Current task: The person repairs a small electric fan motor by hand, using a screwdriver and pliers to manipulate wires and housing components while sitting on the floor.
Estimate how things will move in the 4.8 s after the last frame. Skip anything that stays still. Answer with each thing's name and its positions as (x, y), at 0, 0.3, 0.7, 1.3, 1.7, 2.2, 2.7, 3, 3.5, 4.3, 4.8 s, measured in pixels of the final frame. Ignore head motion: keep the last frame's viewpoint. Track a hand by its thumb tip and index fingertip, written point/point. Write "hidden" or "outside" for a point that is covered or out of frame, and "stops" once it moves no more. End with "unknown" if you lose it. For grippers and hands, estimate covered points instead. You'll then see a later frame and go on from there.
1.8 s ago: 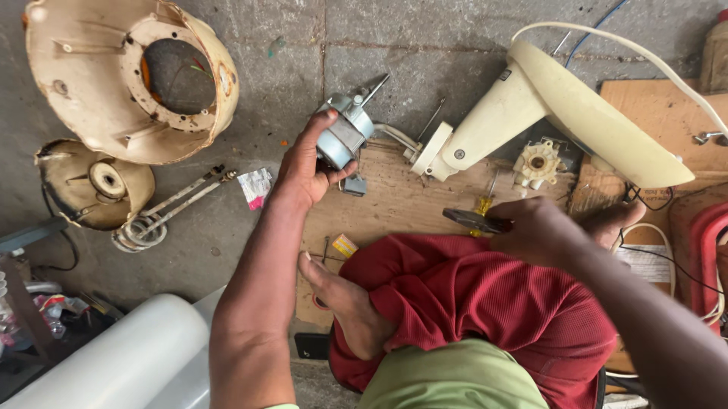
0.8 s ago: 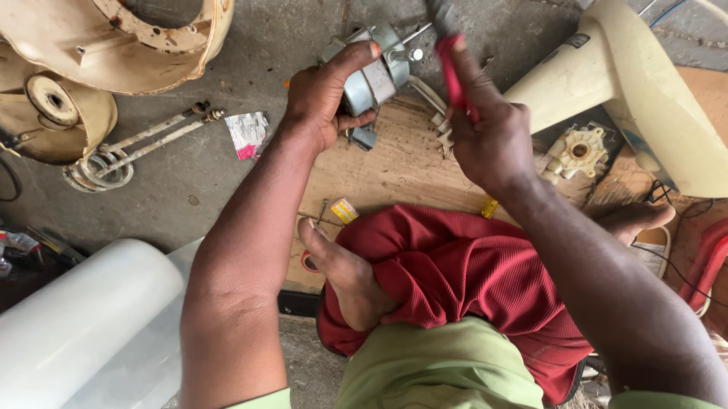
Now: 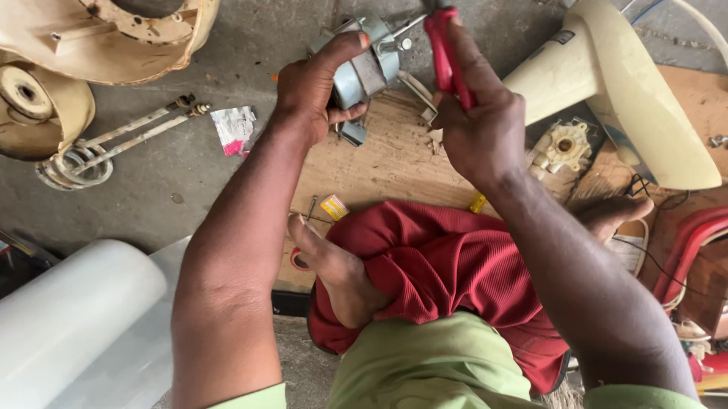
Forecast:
silver fan motor: (362, 65) (363, 64) (361, 81) (398, 211) (408, 229) (420, 241) (415, 252) (419, 243) (417, 253) (418, 254) (420, 247)
red-handled pliers: (441, 34) (475, 67) (549, 220) (578, 212) (582, 302) stops
left hand: (360, 44)/(358, 57) (359, 44)/(354, 57) (338, 67)/(356, 71) (359, 230)/(381, 174) (391, 264)/(382, 187) (407, 293)/(400, 205) (400, 291)/(398, 206) (402, 294)/(400, 207) (401, 292)/(401, 205) (401, 295)/(400, 206) (397, 287)/(403, 194)
right hand: (454, 101)/(461, 33) (461, 136)/(490, 67) (569, 276)/(578, 227) (610, 243)/(604, 236) (533, 318)/(549, 252) (514, 221)/(519, 267) (513, 319)/(532, 257) (513, 247)/(506, 259) (500, 290)/(506, 263) (514, 315)/(529, 243) (490, 270)/(488, 277)

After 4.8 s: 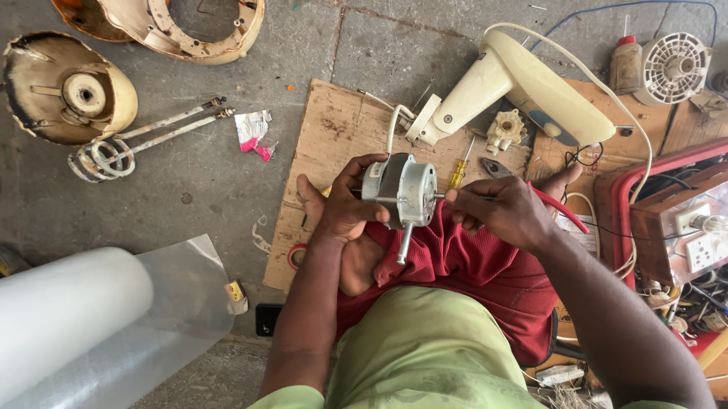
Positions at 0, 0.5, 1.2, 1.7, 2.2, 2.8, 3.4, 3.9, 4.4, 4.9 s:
silver fan motor: (400, 190) (377, 169) (373, 173) (375, 172) (372, 176) (366, 175) (371, 179) (359, 164) (369, 165) (366, 164)
red-handled pliers: (526, 190) (526, 190) (526, 190) (526, 190) (497, 180) (541, 177) (425, 196) (477, 189) (478, 275) (478, 275)
left hand: (386, 217)/(384, 157) (332, 166)/(370, 147) (360, 175)/(376, 150) (363, 176)/(378, 149) (335, 166)/(372, 147) (330, 151)/(378, 145) (337, 150)/(382, 151) (320, 151)/(357, 144) (359, 163)/(367, 148) (357, 162)/(350, 154)
right hand: (453, 196)/(453, 211) (408, 197)/(410, 195) (415, 220)/(434, 187) (419, 210)/(424, 206) (495, 184)/(510, 174) (521, 204)/(517, 188) (425, 214)/(423, 183) (479, 248)/(481, 187) (457, 231)/(473, 194) (455, 169)/(435, 218)

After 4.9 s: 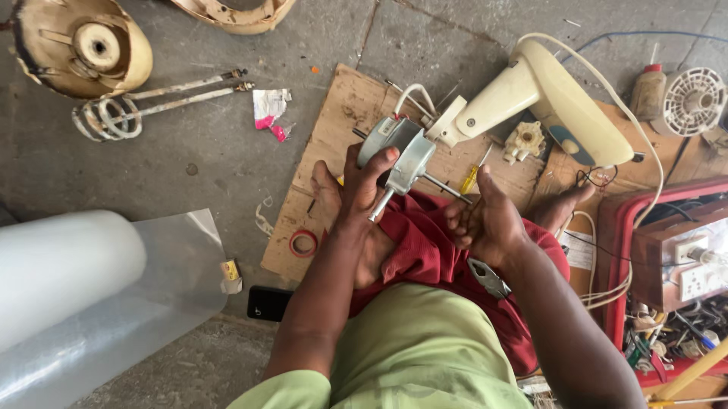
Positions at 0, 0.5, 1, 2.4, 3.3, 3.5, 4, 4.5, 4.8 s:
silver fan motor: (397, 153) (397, 154) (398, 154) (432, 160) (433, 159) (433, 157) (430, 160) (428, 152) (423, 152)
red-handled pliers: (491, 281) (491, 281) (491, 281) (491, 281) (537, 187) (581, 251) (665, 258) (519, 297) (483, 294)
left hand: (390, 151)/(381, 141) (387, 151)/(380, 142) (388, 152)/(380, 142) (410, 145)/(430, 126) (434, 149)/(421, 127) (434, 149)/(422, 125) (431, 153)/(419, 129) (392, 129)/(430, 113) (388, 122)/(454, 119)
right hand: (488, 173)/(459, 220) (456, 190)/(454, 205) (472, 183)/(455, 213) (489, 190)/(497, 163) (522, 249)/(571, 178) (478, 234)/(509, 168) (501, 228)/(533, 179) (525, 331)/(521, 290) (507, 208)/(496, 198)

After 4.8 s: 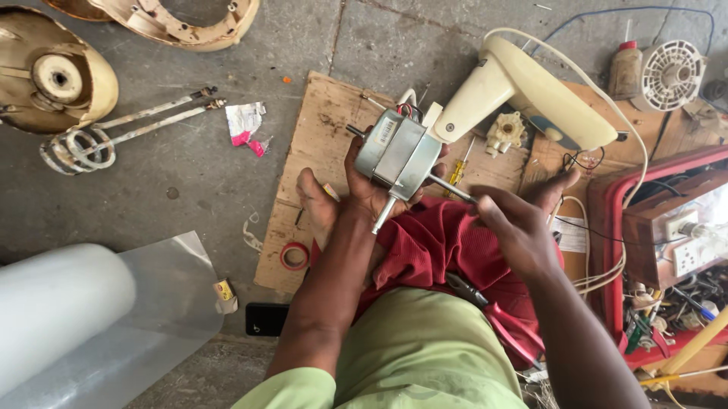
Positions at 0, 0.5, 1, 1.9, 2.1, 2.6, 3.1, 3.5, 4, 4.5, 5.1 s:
silver fan motor: (398, 155) (395, 148) (393, 148) (393, 148) (394, 147) (392, 148) (393, 147) (393, 147) (394, 146) (398, 148) (375, 159)
left hand: (360, 128)/(426, 119) (357, 125)/(424, 119) (352, 126)/(420, 119) (354, 127)/(424, 123) (353, 127)/(422, 117) (349, 127)/(422, 121) (350, 130)/(424, 124) (352, 126)/(421, 121) (350, 128)/(420, 120) (365, 124)/(416, 112) (343, 132)/(366, 122)
right hand: (486, 204)/(475, 194) (446, 196)/(458, 175) (482, 176)/(466, 215) (461, 193)/(460, 192) (459, 199)/(469, 177) (458, 195)/(460, 183) (473, 179)/(462, 197) (472, 177)/(463, 201) (479, 178)/(457, 196) (499, 203)/(506, 190) (633, 147)/(639, 138)

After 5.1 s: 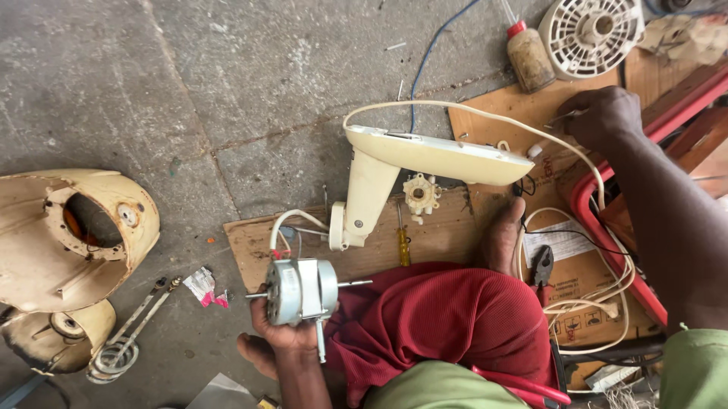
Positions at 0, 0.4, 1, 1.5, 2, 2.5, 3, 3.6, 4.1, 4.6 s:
silver fan motor: (301, 291) (293, 281) (290, 256) (284, 270) stops
long metal screw: (560, 118) (508, 154) (408, 222) (355, 311) (348, 317) (323, 281) (301, 288) (299, 286) stops
left hand: (257, 293)/(277, 266) (276, 280)/(276, 254) (311, 266)/(268, 244) (343, 312)/(346, 296) (333, 291)/(346, 294) (289, 283)/(290, 279) (279, 279)/(275, 281) stops
right hand: (563, 124)/(564, 111) (555, 102)/(554, 100) (418, 229)/(416, 222) (366, 303)/(358, 299) (359, 321)/(353, 314) (329, 290)/(331, 279) (318, 292)/(315, 285) (316, 292)/(311, 287) (315, 289)/(311, 284) (306, 284)/(318, 276)

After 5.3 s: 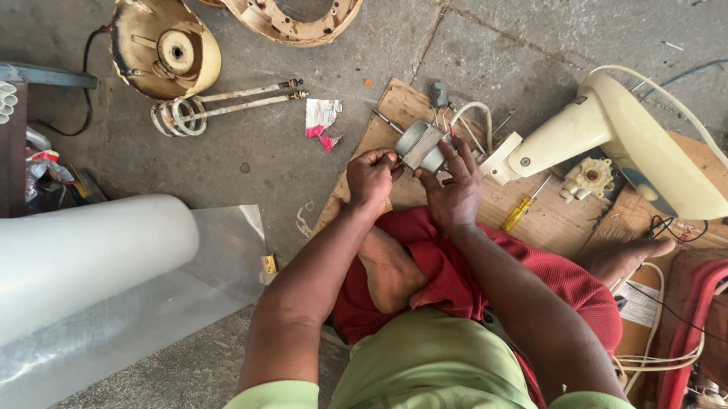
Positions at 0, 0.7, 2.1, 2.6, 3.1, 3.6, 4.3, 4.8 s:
silver fan motor: (423, 147) (424, 148) (429, 145) (431, 146) (429, 144) (431, 144) stops
left hand: (393, 153)/(397, 152) (393, 155)/(397, 150) (402, 166)/(406, 142) (404, 151)/(412, 141) (397, 145)/(403, 145) (404, 152)/(406, 141) (448, 167)/(415, 134) (445, 167)/(411, 134)
right hand: (420, 176)/(441, 144) (415, 173)/(441, 143) (423, 167)/(450, 141) (424, 169)/(451, 143) (424, 168)/(451, 141) (426, 166)/(452, 140) (489, 183)/(495, 172) (528, 226)/(535, 212)

